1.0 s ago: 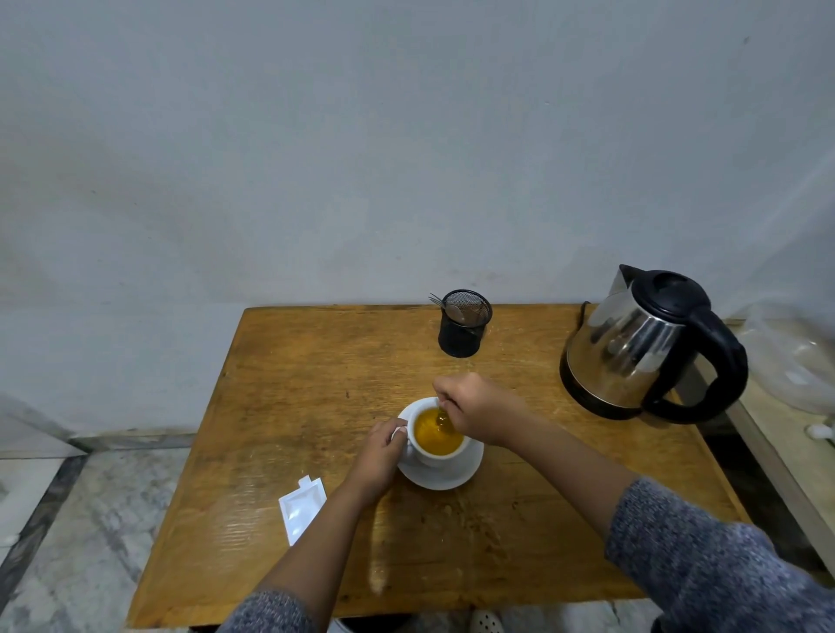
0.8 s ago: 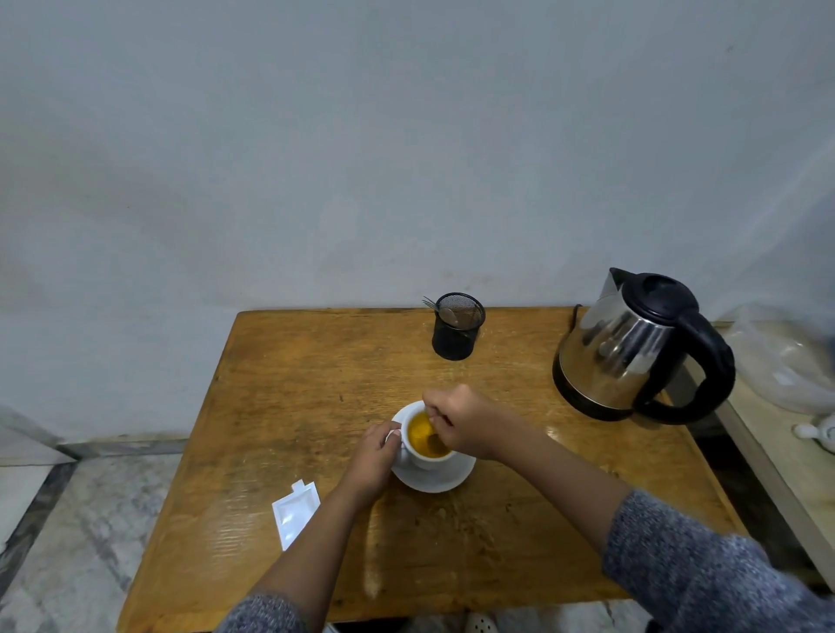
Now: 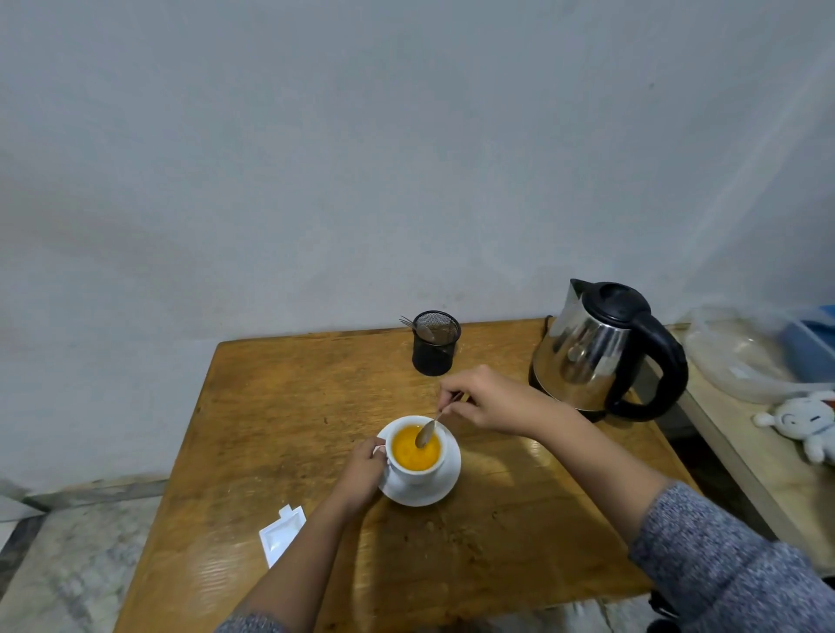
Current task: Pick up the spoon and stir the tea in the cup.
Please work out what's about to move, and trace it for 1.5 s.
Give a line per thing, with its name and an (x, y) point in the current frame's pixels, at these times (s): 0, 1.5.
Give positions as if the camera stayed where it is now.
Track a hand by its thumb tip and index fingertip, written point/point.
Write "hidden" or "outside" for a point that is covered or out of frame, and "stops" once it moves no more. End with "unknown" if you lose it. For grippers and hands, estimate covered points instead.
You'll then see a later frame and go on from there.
metal spoon: (437, 419) (473, 441)
left hand: (383, 446)/(396, 448) (377, 452)/(380, 437)
right hand: (446, 407)/(442, 413) (480, 490)/(479, 477)

